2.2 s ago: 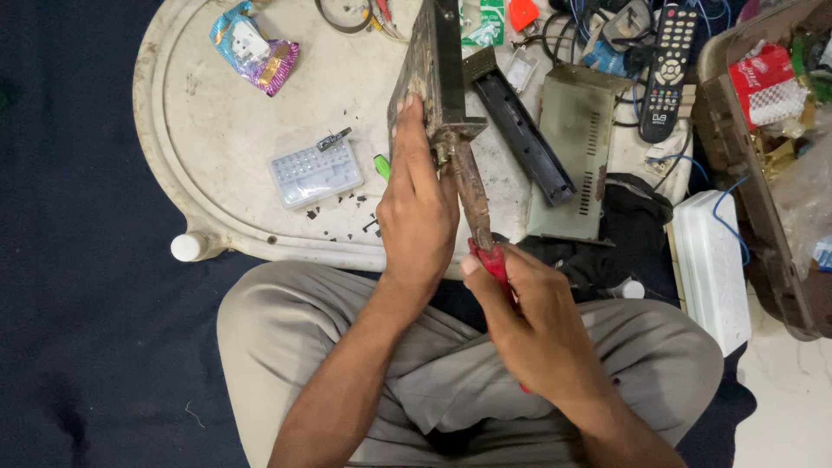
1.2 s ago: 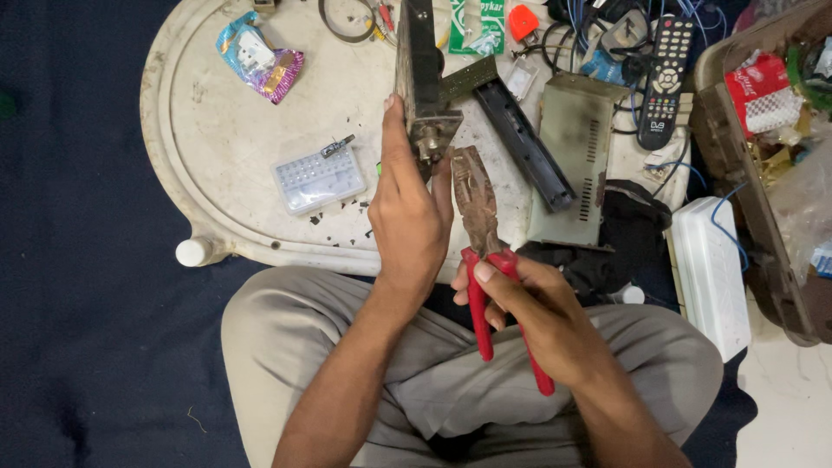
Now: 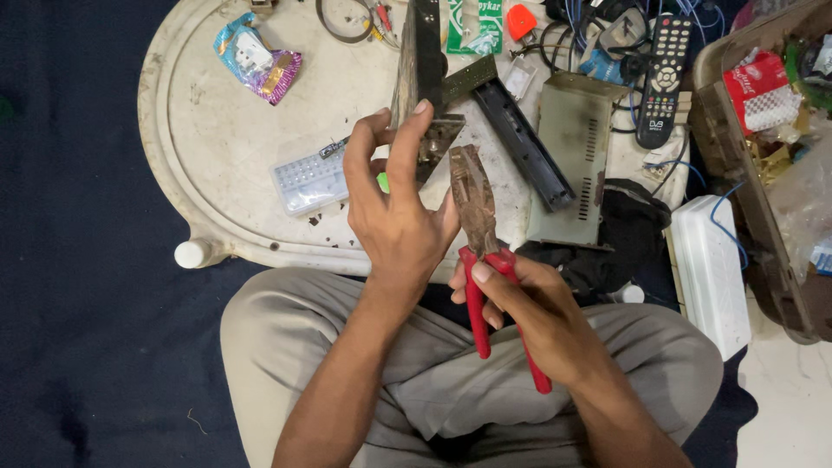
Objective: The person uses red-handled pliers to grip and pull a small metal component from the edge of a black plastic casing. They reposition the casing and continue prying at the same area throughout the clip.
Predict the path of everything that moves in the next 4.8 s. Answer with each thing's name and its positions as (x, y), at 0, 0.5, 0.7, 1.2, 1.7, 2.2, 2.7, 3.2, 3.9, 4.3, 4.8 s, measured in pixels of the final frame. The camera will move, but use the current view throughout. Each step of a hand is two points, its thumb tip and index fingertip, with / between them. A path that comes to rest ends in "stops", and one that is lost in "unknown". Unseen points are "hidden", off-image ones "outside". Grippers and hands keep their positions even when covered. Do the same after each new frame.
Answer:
left hand: (460, 166)/(418, 111) (437, 142)/(417, 111) (435, 142)/(423, 124) (429, 140)/(426, 121) (436, 147)/(426, 129) (438, 148)/(430, 137) (440, 147)/(425, 134) (440, 147)/(433, 151) (439, 151)/(436, 151) (445, 169)/(440, 159) (442, 171)/(440, 162)
right hand: (484, 267)/(455, 285) (484, 270)/(456, 287) (484, 268)/(456, 285) (483, 267)/(457, 284) (486, 267)/(460, 280) (488, 266)/(459, 279) (488, 264)/(458, 279) (488, 267)/(458, 284) (490, 264)/(460, 280) (490, 268)/(461, 284) (505, 274)/(469, 291)

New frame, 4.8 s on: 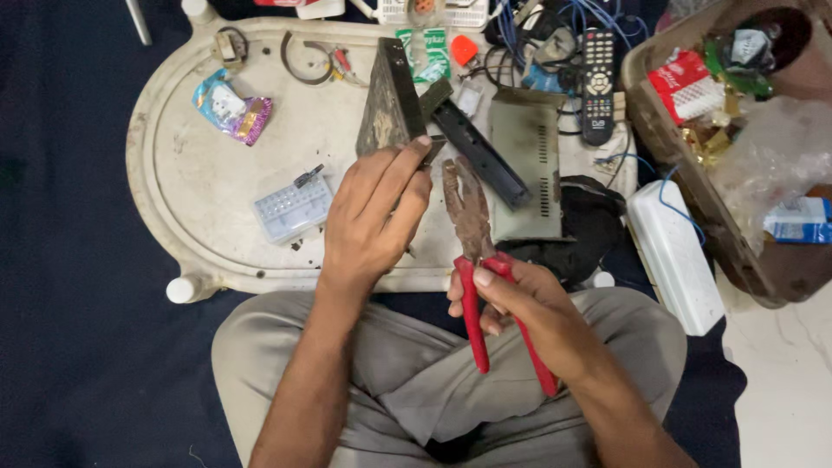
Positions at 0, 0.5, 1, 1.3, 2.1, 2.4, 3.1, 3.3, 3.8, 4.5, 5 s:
red-handled pliers: (480, 254) (531, 253) (524, 261) (512, 260) (464, 269) (454, 270) (474, 268) (483, 256) (482, 252) (439, 268) (437, 274)
worn black receiver casing: (391, 107) (432, 131) (443, 160) (438, 167) stops
small metal nut: hidden hidden hidden hidden (429, 210) (420, 212) (418, 209) (413, 216) (413, 212) (378, 229) (354, 240)
left hand: (422, 184)/(419, 177) (451, 204)/(455, 199) (487, 252)/(495, 239) (487, 267)/(489, 257) (414, 212)/(418, 204) (406, 206)/(427, 201) (408, 212)/(419, 200) (393, 206)/(417, 199) (404, 217)/(407, 207) (338, 234)/(341, 236) (338, 229)/(344, 223)
right hand: (486, 275)/(456, 294) (556, 278)/(506, 292) (554, 276)/(546, 316) (538, 272)/(492, 285) (485, 279)/(451, 299) (477, 277)/(440, 297) (511, 269)/(453, 294) (519, 262)/(458, 277) (511, 260)/(480, 290) (457, 277)/(426, 290) (450, 285)/(423, 295)

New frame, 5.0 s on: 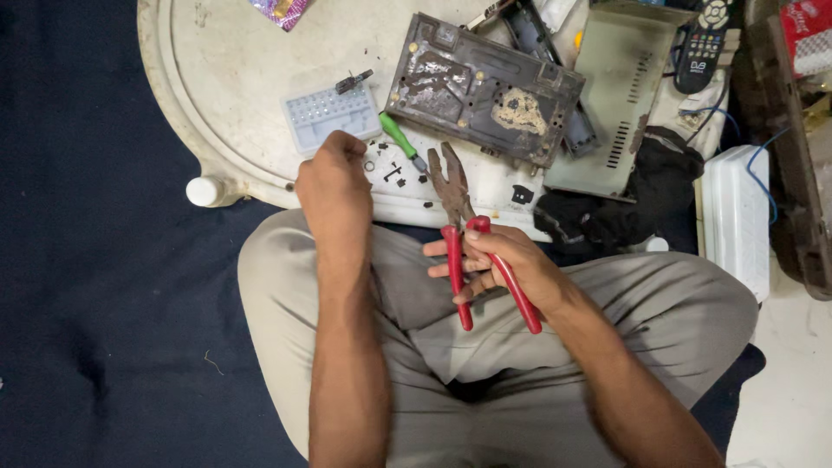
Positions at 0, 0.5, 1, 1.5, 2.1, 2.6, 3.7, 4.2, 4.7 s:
red-handled pliers: (460, 216) (462, 213) (472, 207) (545, 190) (546, 195) (553, 193) (538, 186) (548, 197) (532, 208)
worn black receiver casing: (484, 90) (484, 90) (484, 90) (486, 91) (485, 75) (476, 64) (455, 87) (454, 82) (423, 42)
left hand: (350, 154)/(357, 147) (349, 153)/(360, 145) (411, 130)/(413, 114) (491, 156)/(501, 125) (485, 144)/(492, 126) (477, 123)/(482, 107) (444, 131)/(405, 124) (481, 137)/(457, 112) (472, 128)/(432, 85)
right hand: (476, 229)/(442, 237) (477, 225)/(444, 234) (495, 211)/(449, 226) (542, 202)/(516, 195) (547, 203)/(515, 199) (553, 206)/(513, 196) (530, 205)/(502, 187) (540, 214)/(510, 187) (550, 242)/(493, 239)

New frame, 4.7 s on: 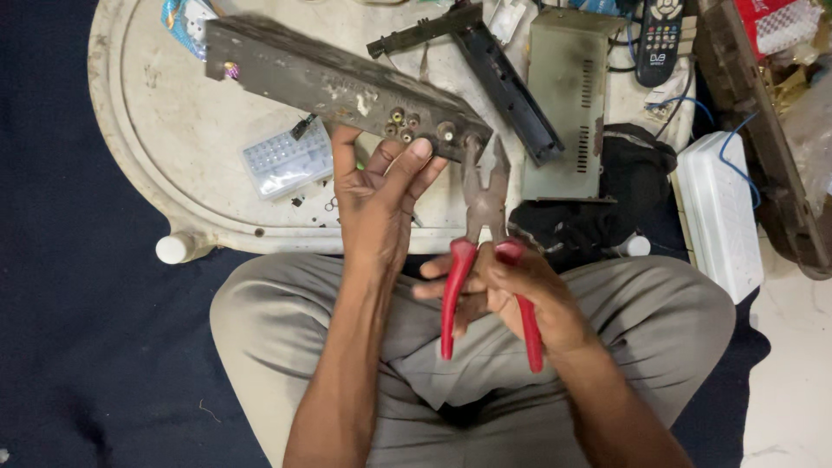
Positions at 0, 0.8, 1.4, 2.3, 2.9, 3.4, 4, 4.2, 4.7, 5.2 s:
red-handled pliers: (486, 229) (474, 237) (481, 240) (477, 243) (474, 237) (474, 235) (476, 229) (476, 234) (475, 230) (474, 242)
worn black receiver casing: (348, 85) (316, 66) (298, 63) (299, 82) (288, 69) (290, 69) (293, 72) (282, 71) (289, 72) (305, 80)
left hand: (420, 154)/(376, 116) (422, 160)/(373, 108) (420, 162)/(391, 133) (416, 170)/(407, 144) (409, 165)/(369, 115) (411, 166)/(371, 116) (411, 166)/(375, 119) (408, 163)/(366, 114) (410, 165)/(386, 134) (414, 167)/(403, 138)
right hand: (505, 262)/(453, 262) (508, 262)/(514, 310) (513, 254)/(521, 308) (476, 265)/(458, 289) (504, 258)/(448, 275) (509, 254)/(457, 278) (509, 255)/(464, 277) (515, 252)/(486, 284) (508, 248)/(453, 271) (474, 260)/(453, 284)

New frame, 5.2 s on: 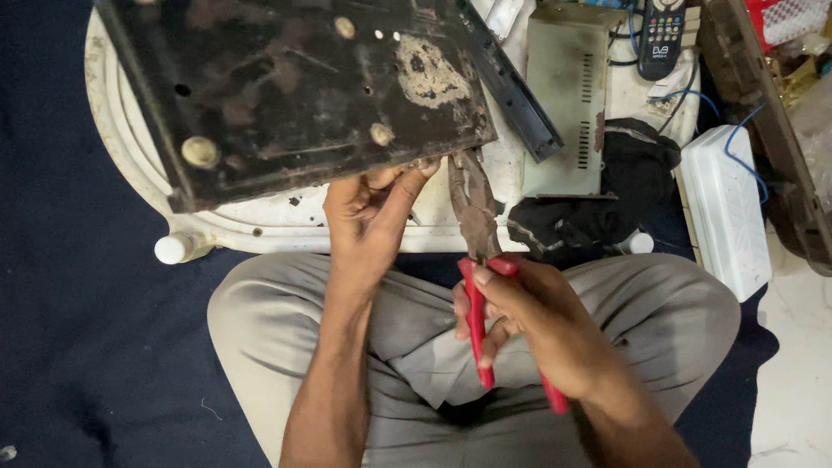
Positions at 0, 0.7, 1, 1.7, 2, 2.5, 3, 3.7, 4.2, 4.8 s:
red-handled pliers: (484, 252) (483, 240) (487, 244) (484, 256) (493, 253) (483, 239) (485, 240) (488, 261) (494, 269) (493, 272)
worn black receiver casing: (309, 86) (294, 80) (293, 73) (301, 89) (317, 95) (288, 73) (292, 74) (319, 72) (321, 82) (308, 85)
left hand: (421, 175)/(410, 145) (415, 169)/(391, 139) (420, 173)/(375, 118) (422, 178)/(407, 149) (420, 175)/(412, 146) (417, 163)/(381, 122) (420, 165)/(383, 122) (422, 181)/(386, 130) (424, 192)/(391, 136) (424, 189)/(399, 145)
right hand: (484, 271)/(462, 295) (520, 259)/(489, 305) (523, 264)/(466, 293) (486, 278)/(461, 300) (479, 271)/(495, 275) (515, 260)/(459, 288) (521, 257)/(466, 284) (508, 293)/(465, 299) (538, 295)/(471, 318) (489, 298)/(471, 329)

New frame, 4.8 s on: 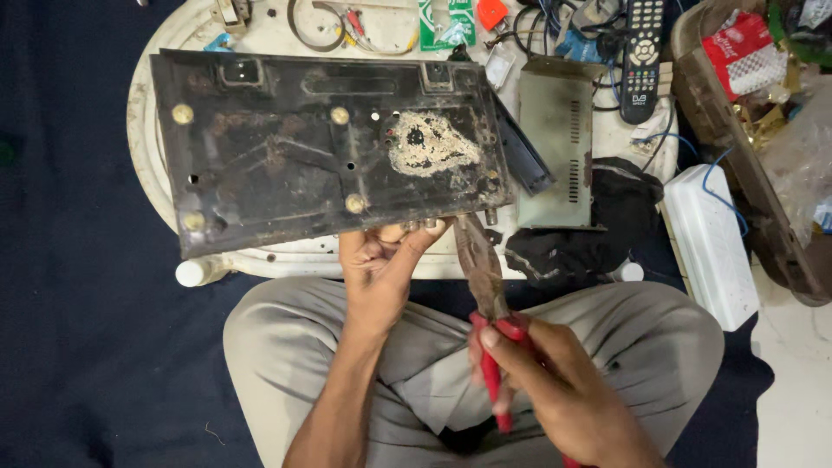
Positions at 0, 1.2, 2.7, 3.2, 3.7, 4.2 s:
red-handled pliers: (493, 309) (491, 308) (488, 293) (489, 295) (489, 295) (493, 290)
left hand: (431, 235)/(409, 198) (431, 233)/(409, 197) (422, 225)/(407, 191) (425, 226)/(405, 188) (427, 225)/(412, 193) (428, 222)/(428, 202)
right hand: (488, 333)/(473, 362) (526, 326)/(466, 372) (510, 319)/(465, 326) (525, 317)/(468, 332) (520, 316)/(471, 336) (490, 326)/(482, 329)

